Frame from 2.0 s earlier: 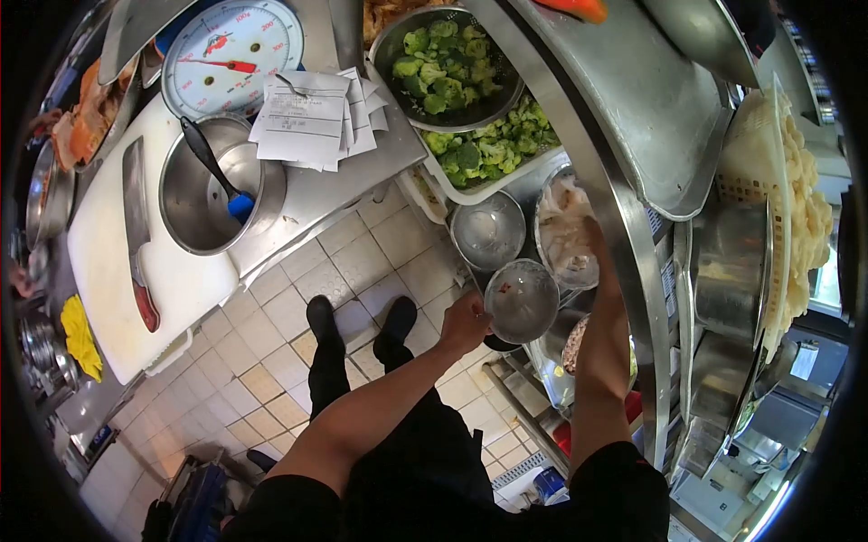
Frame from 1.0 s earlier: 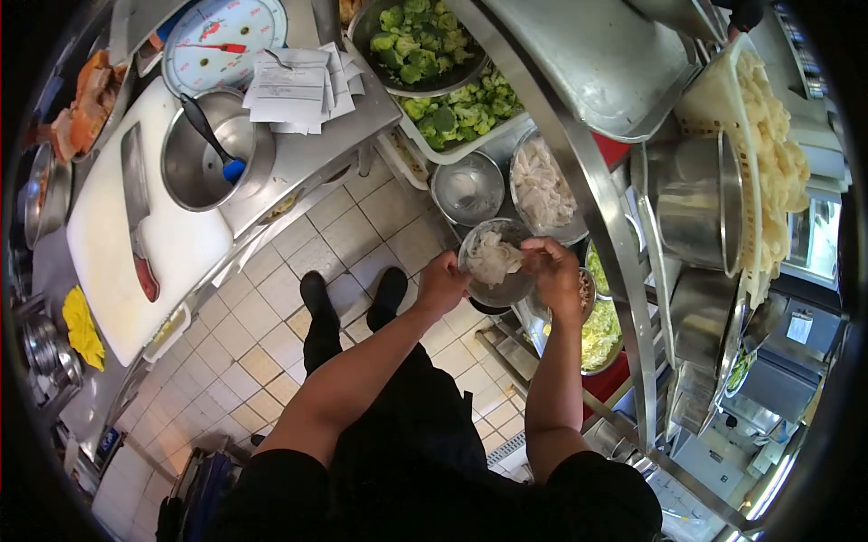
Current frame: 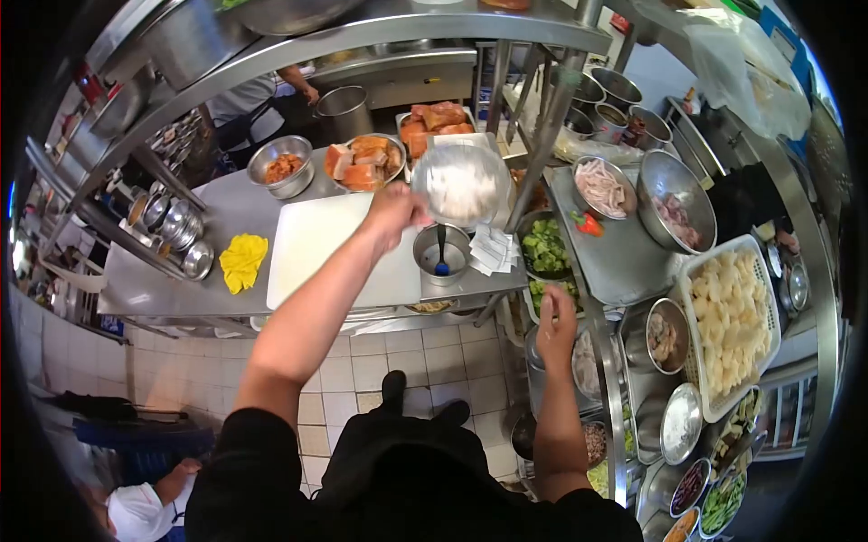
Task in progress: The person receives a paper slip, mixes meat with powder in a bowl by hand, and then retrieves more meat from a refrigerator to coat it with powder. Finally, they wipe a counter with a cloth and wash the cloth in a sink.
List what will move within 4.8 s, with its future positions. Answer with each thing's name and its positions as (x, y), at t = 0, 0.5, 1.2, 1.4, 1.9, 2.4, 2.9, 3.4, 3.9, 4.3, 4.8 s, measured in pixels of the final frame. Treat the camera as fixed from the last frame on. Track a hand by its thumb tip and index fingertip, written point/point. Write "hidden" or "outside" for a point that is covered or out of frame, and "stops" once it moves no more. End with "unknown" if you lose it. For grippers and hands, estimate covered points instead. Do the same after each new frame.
small steel mixing bowl: (461, 186) (458, 147) (460, 148) (469, 198) (517, 349) (515, 352) (453, 276) (457, 154) (458, 154) (373, 199) (291, 252)
handful of pale raw meat slices: (462, 188) (457, 153) (457, 156) (465, 195) (514, 349) (509, 351) (455, 281) (458, 161) (458, 161) (380, 201) (295, 256)
left hand: (425, 202)/(418, 201) (432, 156)/(430, 160) (435, 160)/(433, 160) (436, 221)/(432, 218) (491, 355)/(487, 353) (486, 353)/(479, 351) (413, 274)/(401, 273) (428, 161)/(425, 164) (429, 159)/(427, 167) (334, 216)/(335, 217) (253, 187)/(247, 194)
right hand: (547, 301)/(548, 292) (581, 368)/(586, 369) (582, 368)/(588, 365) (576, 369)/(583, 363) (612, 383)/(609, 373) (536, 350)/(538, 340) (511, 293)/(508, 295) (546, 353)/(542, 356) (541, 370)/(541, 370) (535, 348)/(534, 349) (434, 332)/(434, 336)

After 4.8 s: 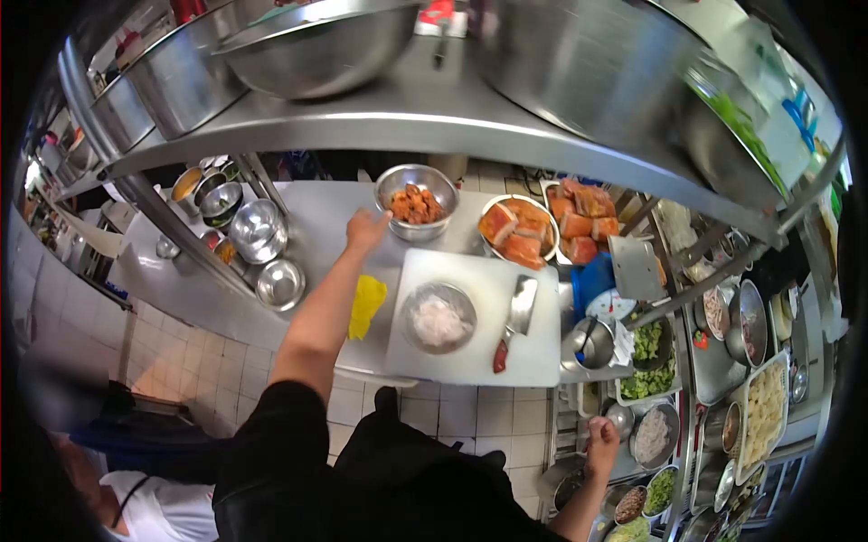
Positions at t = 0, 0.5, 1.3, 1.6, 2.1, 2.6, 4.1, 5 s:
small steel mixing bowl: (438, 318) (438, 318) (438, 318) (438, 318) (438, 318) (438, 318) (200, 334) (192, 288)
handful of pale raw meat slices: (438, 321) (438, 321) (438, 321) (438, 321) (438, 321) (438, 321) (196, 336) (179, 285)
large steel bowl: (415, 199) (423, 196) (152, 272) (143, 226) (144, 220) (200, 339) hidden hidden
orange-red meat chunks: (415, 205) (416, 205) (155, 273) (139, 228) (163, 241) (163, 241) hidden hidden
left hand: (390, 222)/(375, 227) (384, 194)/(378, 199) (126, 290)/(127, 286) (128, 243)/(126, 241) (130, 240)/(128, 237) (173, 341)/(177, 337) (189, 338)/(195, 332) (202, 251)/(205, 248)
right hand: (592, 423)/(590, 426) (544, 456)/(542, 461) (500, 459)/(501, 459) (460, 480)/(458, 483) (420, 485)/(423, 490) (464, 472)/(461, 473) (319, 337)/(323, 337) (180, 287)/(182, 287)

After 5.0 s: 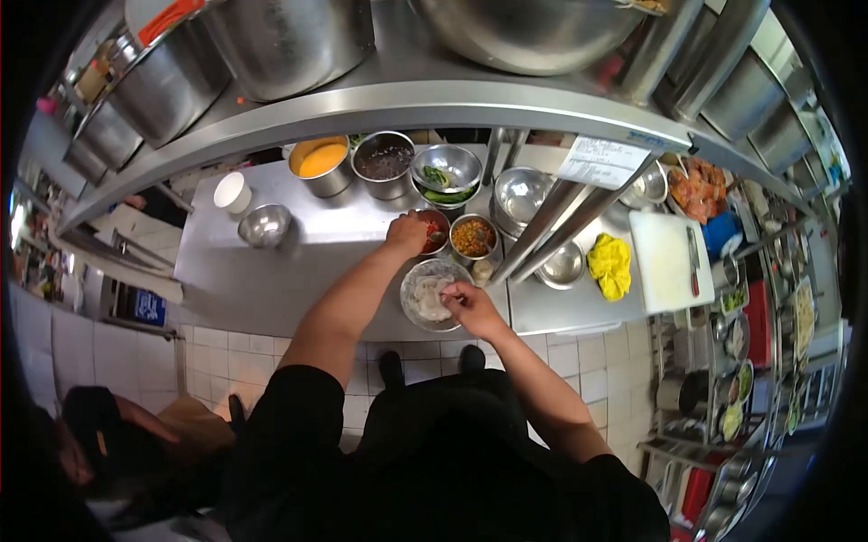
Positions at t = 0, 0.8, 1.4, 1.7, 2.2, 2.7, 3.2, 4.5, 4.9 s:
small steel mixing bowl: (434, 294) (434, 294) (434, 294) (434, 294) (434, 294) (434, 294) (434, 294) (440, 303) (485, 335)
handful of pale raw meat slices: (430, 298) (430, 298) (430, 298) (430, 298) (430, 298) (430, 298) (428, 299) (431, 306) (485, 339)
small metal spoon: (427, 233) (422, 232) (426, 237) (417, 239) (424, 281) (422, 239) stops
small shiny steel bowl: (264, 226) (264, 226) (264, 226) (264, 226) (264, 226) (264, 226) (244, 253) (445, 162) (445, 162)
left hand: (415, 240)/(415, 235) (415, 235)/(408, 232) (422, 247)/(415, 242) (408, 241)/(405, 239) (403, 275)/(405, 278) (405, 238)/(399, 240) (254, 268)/(261, 275) (416, 314)/(411, 310) (467, 355)/(461, 355)
right hand: (444, 300)/(443, 299) (464, 320)/(462, 317) (470, 307)/(467, 304) (472, 303)/(469, 301) (468, 295)/(465, 296) (450, 292)/(450, 291) (428, 307)/(438, 288) (442, 315)/(436, 286) (490, 339)/(475, 322)

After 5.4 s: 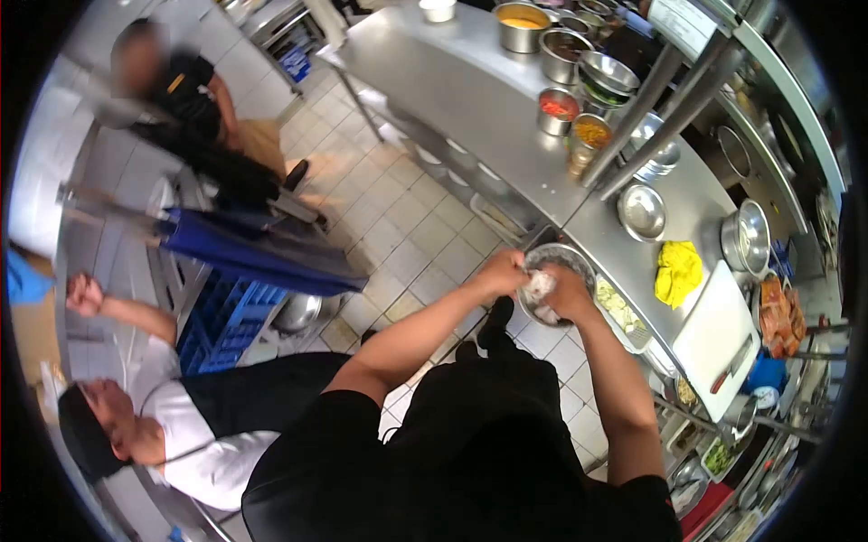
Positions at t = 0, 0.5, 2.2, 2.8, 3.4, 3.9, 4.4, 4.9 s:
small steel mixing bowl: (556, 283) (589, 367) (592, 366) (624, 386) (617, 393) (612, 401) (620, 398) (606, 408)
handful of pale raw meat slices: (540, 287) (568, 374) (590, 365) (605, 388) (599, 400) (604, 402) (606, 399) (600, 416)
left hand: (528, 279)/(527, 273) (564, 371)/(561, 371) (578, 379)/(574, 379) (599, 398)/(592, 403) (590, 402)/(587, 401) (585, 411)/(581, 411) (591, 412)/(583, 415) (581, 420)/(577, 418)
right hand: (545, 296)/(543, 270) (572, 387)/(569, 359) (659, 352)/(662, 344) (610, 402)/(611, 377) (614, 413)/(602, 392) (611, 421)/(608, 387) (619, 411)/(613, 390) (614, 424)/(609, 405)

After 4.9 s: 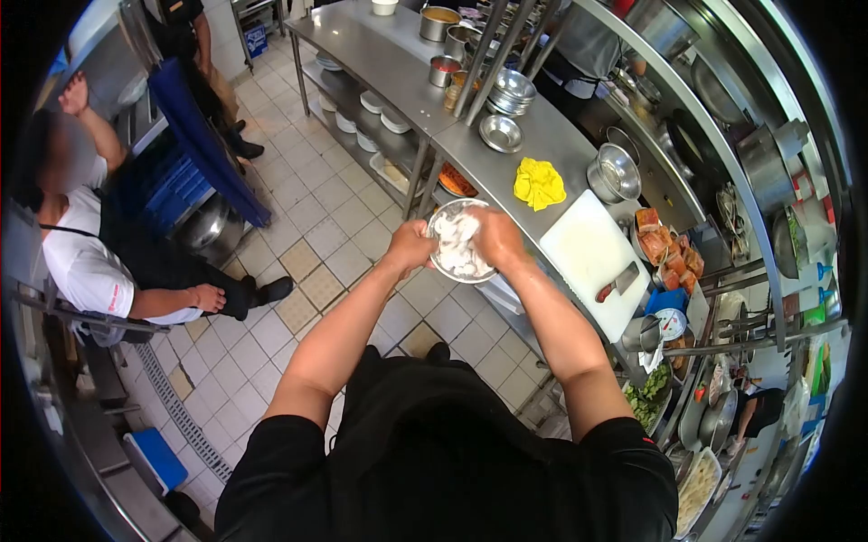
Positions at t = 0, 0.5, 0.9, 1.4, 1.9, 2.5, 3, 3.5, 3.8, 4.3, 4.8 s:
small steel mixing bowl: (465, 241) (470, 236) (460, 247) (446, 258) (467, 233) (539, 163) (568, 137) (570, 121) (569, 115) (556, 126) (556, 126)
handful of pale raw meat slices: (458, 244) (454, 232) (445, 258) (430, 265) (462, 238) (542, 155) (570, 131) (568, 125) (566, 116) (554, 127) (554, 127)
shallow steel bowl with powder traces: hidden hidden hidden hidden (572, 142) (572, 142) (572, 142) (572, 142) (572, 142) (582, 148) (647, 249)
left hand: (439, 245)/(435, 240) (436, 239)/(425, 237) (430, 251)/(423, 250) (418, 249)/(409, 248) (441, 238)/(430, 234) (515, 161)/(507, 156) (548, 133)/(542, 127) (552, 117)/(547, 111) (556, 118)/(553, 117) (551, 155)/(547, 157) (591, 232)/(590, 227)
right hand: (472, 244)/(462, 221) (450, 255)/(449, 231) (461, 256)/(444, 240) (435, 280)/(429, 256) (474, 242)/(470, 215) (546, 147)/(547, 134) (571, 116)/(580, 115) (598, 110)/(604, 106) (622, 187)/(619, 188) (506, 437)/(503, 436) (425, 504)/(427, 500)

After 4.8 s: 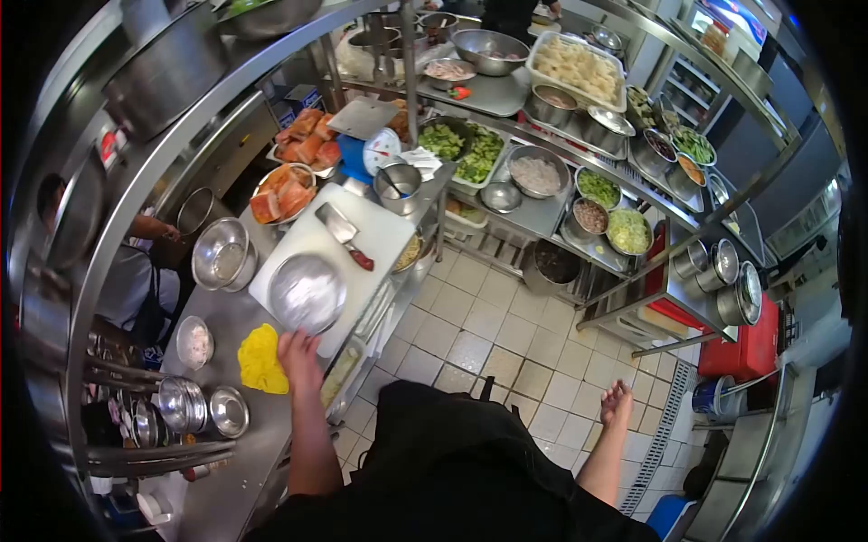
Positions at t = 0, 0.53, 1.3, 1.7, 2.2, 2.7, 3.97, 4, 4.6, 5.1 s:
shallow steel bowl with powder traces: (306, 293) (505, 78) hidden hidden hidden hidden hidden hidden hidden hidden
powder-coated steel bowl: (750, 290) (750, 290) (750, 290) (748, 286) (798, 374) hidden outside stops
left hand: (302, 328)/(296, 329) (481, 92)/(480, 93) (736, 289)/(730, 295) (743, 274)/(737, 274) (804, 361)/(804, 361) unknown
right hand: (624, 383)/(620, 380) (670, 397)/(666, 396) (746, 410)/(745, 408) (745, 471)/(742, 470) (740, 511)/(737, 513) unknown

